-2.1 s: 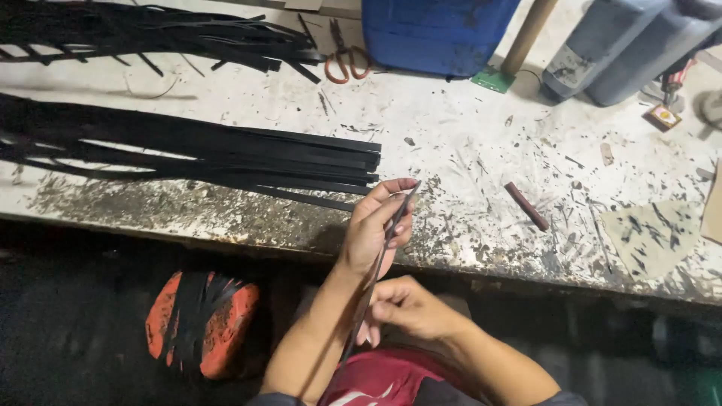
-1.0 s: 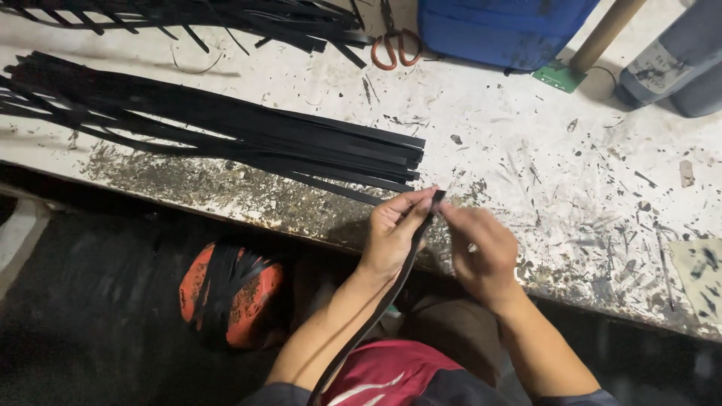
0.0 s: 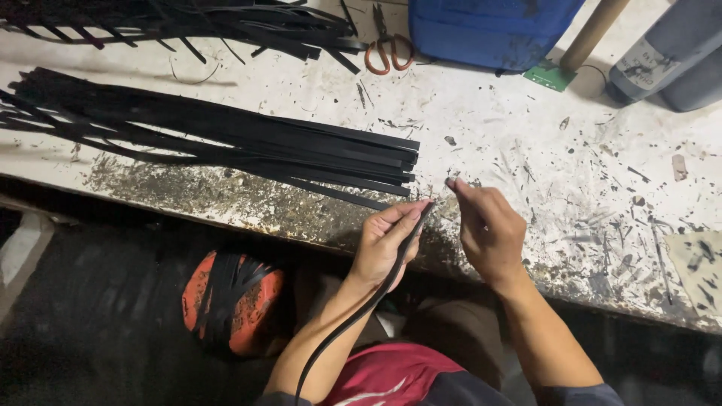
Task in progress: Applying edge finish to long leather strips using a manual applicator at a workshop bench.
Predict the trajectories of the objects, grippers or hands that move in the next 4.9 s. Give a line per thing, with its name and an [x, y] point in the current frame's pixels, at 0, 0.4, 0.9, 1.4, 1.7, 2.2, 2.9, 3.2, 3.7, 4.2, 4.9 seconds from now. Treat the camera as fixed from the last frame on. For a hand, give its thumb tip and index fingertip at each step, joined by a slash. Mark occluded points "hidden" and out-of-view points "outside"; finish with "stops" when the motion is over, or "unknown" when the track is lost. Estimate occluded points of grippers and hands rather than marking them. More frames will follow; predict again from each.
long black leather strip: [378, 297] [372, 305] [363, 299] [372, 301] [369, 306] [370, 307] [376, 302] [377, 304] [373, 308] [386, 286] [390, 286]
dark red applicator stick: [453, 186] [416, 223] [408, 223] [392, 250] [378, 270] [394, 243] [397, 247] [407, 231] [376, 286] [357, 315] [394, 265]
left hand: [418, 212]/[426, 203] [416, 216]/[426, 209] [411, 213]/[421, 204] [419, 194]/[424, 184] [421, 191]/[426, 180] [418, 194]/[423, 184] [421, 188]/[423, 177] [422, 186]/[424, 176] [425, 185]/[428, 175] [431, 178]/[433, 165] [437, 165]/[438, 154]
right hand: [466, 195]/[453, 184] [429, 234]/[415, 226] [429, 231]/[413, 225] [419, 260]/[401, 247] [400, 275]/[381, 271] [407, 259]/[391, 244] [413, 263]/[396, 248] [425, 245]/[411, 228] [399, 300]/[382, 285] [383, 327]/[363, 309] [417, 276]/[398, 262]

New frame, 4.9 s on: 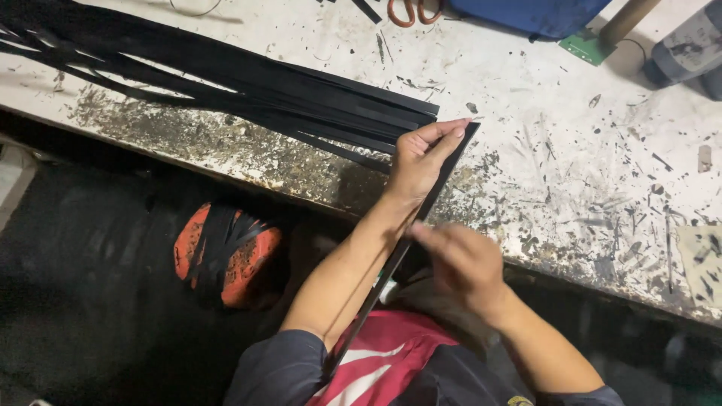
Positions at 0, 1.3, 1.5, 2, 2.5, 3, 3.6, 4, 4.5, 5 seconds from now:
long black leather strip: [399, 253] [446, 246] [441, 249] [437, 253] [439, 250] [432, 253] [427, 250] [431, 243] [436, 240] [438, 236]
dark red applicator stick: [412, 230] [484, 193] [491, 176] [510, 189] [498, 189] [458, 217] [471, 207] [419, 257] [479, 192] [490, 178]
left hand: [465, 129]/[466, 116] [479, 153]/[488, 170] [474, 199]/[473, 223] [482, 189]/[481, 215] [485, 182]/[484, 207] [477, 178]/[475, 203] [478, 161]/[475, 182] [484, 166]/[476, 188] [484, 169]/[476, 193] [486, 166]/[482, 190]
right hand: [433, 243]/[415, 227] [487, 200]/[485, 185] [495, 181]/[493, 168] [509, 201]/[516, 183] [509, 204]/[504, 183] [488, 228]/[472, 211] [488, 220]/[476, 204] [443, 276]/[429, 258] [495, 202]/[478, 187] [502, 196]/[497, 177]

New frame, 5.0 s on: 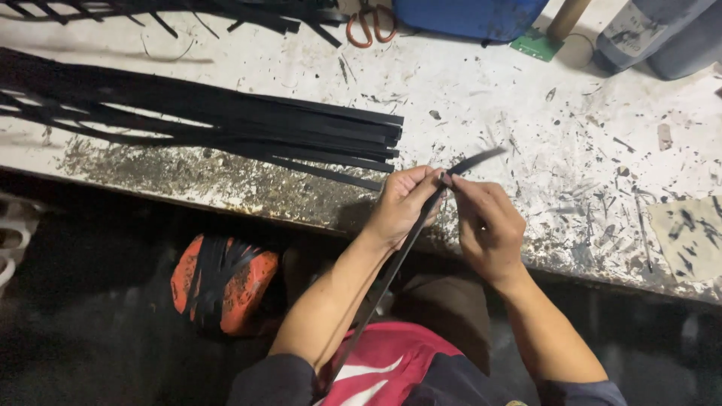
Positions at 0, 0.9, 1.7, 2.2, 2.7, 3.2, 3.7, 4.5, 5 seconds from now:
long black leather strip: [408, 241] [409, 241] [421, 229] [416, 233] [418, 224] [418, 224] [427, 213] [434, 209] [443, 199]
dark red applicator stick: [448, 180] [421, 218] [445, 184] [461, 178] [438, 199] [390, 261] [406, 237] [411, 237] [432, 218]
left hand: [445, 169]/[445, 192] [449, 153]/[450, 175] [438, 193]/[448, 197] [439, 187]/[450, 187] [440, 178]/[451, 174] [449, 173]/[459, 168] [452, 175]/[460, 169] [465, 165]/[474, 159] [466, 162]/[474, 155]
right hand: [462, 196]/[453, 178] [431, 232]/[423, 212] [451, 191]/[442, 184] [471, 195]/[462, 173] [456, 224]/[442, 199] [409, 295]/[396, 261] [429, 258]/[412, 236] [439, 260]/[422, 239] [454, 237]/[437, 219]

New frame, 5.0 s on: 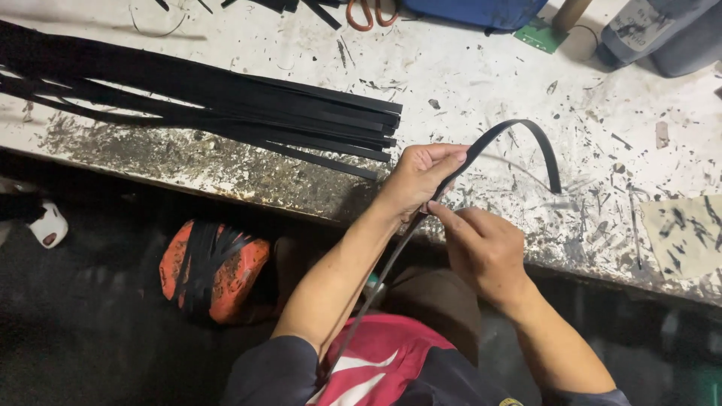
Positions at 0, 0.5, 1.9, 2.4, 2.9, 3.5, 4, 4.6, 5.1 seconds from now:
long black leather strip: [440, 189] [453, 184] [437, 195] [433, 196] [439, 189] [432, 191] [435, 190] [439, 184] [451, 170]
dark red applicator stick: [429, 209] [484, 141] [455, 176] [421, 221] [395, 238] [371, 285] [375, 278] [373, 276] [466, 139]
left hand: [465, 153]/[474, 146] [477, 146]/[488, 142] [441, 176]/[451, 168] [447, 168]/[454, 156] [443, 166]/[452, 154] [450, 167]/[462, 153] [453, 164]/[465, 148] [455, 153]/[466, 140] [455, 148]/[462, 134]
right hand: [450, 229]/[434, 210] [489, 150]/[477, 137] [467, 196]/[457, 169] [439, 242]/[425, 222] [419, 252]/[400, 240] [393, 300]/[375, 282] [400, 290]/[379, 276] [398, 291]/[376, 273] [471, 146]/[462, 143]

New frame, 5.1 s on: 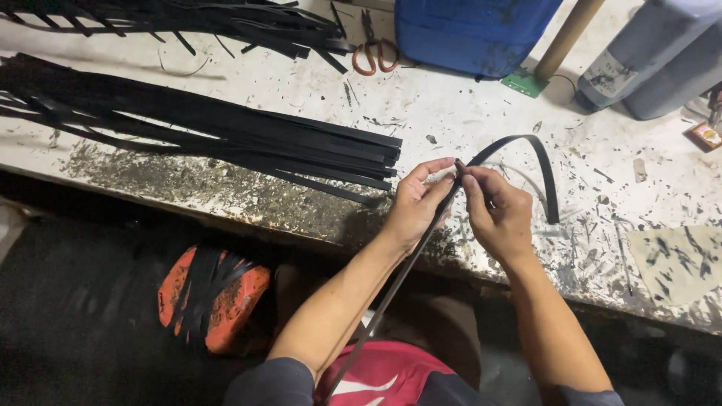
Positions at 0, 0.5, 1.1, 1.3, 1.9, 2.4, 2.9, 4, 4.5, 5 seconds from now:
long black leather strip: [449, 197] [444, 203] [447, 194] [448, 193] [452, 193] [453, 183] [464, 176] [463, 182] [462, 183] [455, 184]
dark red applicator stick: [463, 170] [454, 199] [429, 232] [427, 228] [423, 235] [370, 314] [452, 204] [440, 194] [459, 194] [388, 280]
left hand: [452, 178]/[458, 166] [442, 191]/[445, 204] [442, 194]/[440, 208] [442, 194]/[443, 208] [451, 182]/[450, 196] [450, 177]/[450, 193] [460, 179]/[458, 191] [438, 201]/[442, 221] [444, 192]/[443, 218] [440, 191]/[437, 218]
right hand: [467, 176]/[459, 173] [458, 210]/[450, 194] [446, 239]/[429, 229] [444, 242]/[443, 255] [438, 249]/[429, 237] [400, 321]/[369, 306] [462, 213]/[456, 183] [448, 199]/[440, 197] [468, 203]/[459, 196] [407, 298]/[394, 277]

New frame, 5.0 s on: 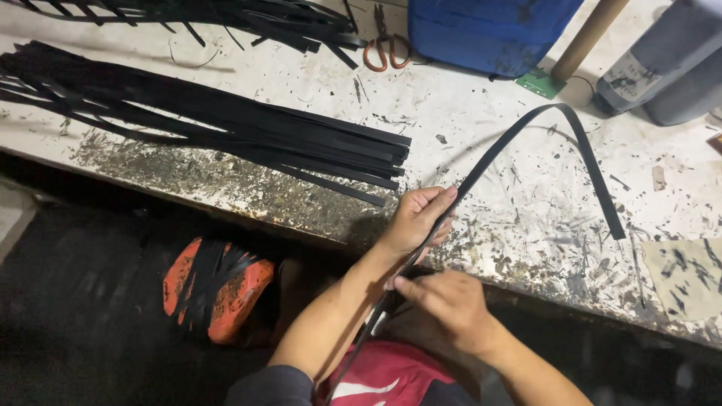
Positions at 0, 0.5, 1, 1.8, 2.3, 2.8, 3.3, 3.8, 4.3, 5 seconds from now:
long black leather strip: [466, 186] [466, 187] [467, 185] [469, 180] [476, 172] [467, 185] [471, 187] [484, 206] [491, 211] [498, 183]
dark red applicator stick: [393, 283] [395, 281] [427, 246] [398, 273] [418, 241] [439, 218] [427, 237] [453, 224] [438, 226] [446, 201]
left hand: [450, 193]/[446, 221] [454, 192]/[454, 213] [457, 188]/[455, 209] [458, 184]/[455, 207] [470, 169]/[468, 195] [435, 218]/[445, 223] [436, 201]/[436, 221] [447, 202]/[443, 231] [446, 202]/[447, 225] [447, 183]/[444, 208]
right hand: [412, 302]/[399, 280] [409, 312]/[398, 278] [447, 264]/[431, 246] [425, 285]/[408, 276] [425, 248]/[416, 239] [443, 221]/[432, 214] [448, 250]/[431, 233] [457, 241]/[450, 221] [448, 237]/[443, 223] [455, 211]/[443, 195]

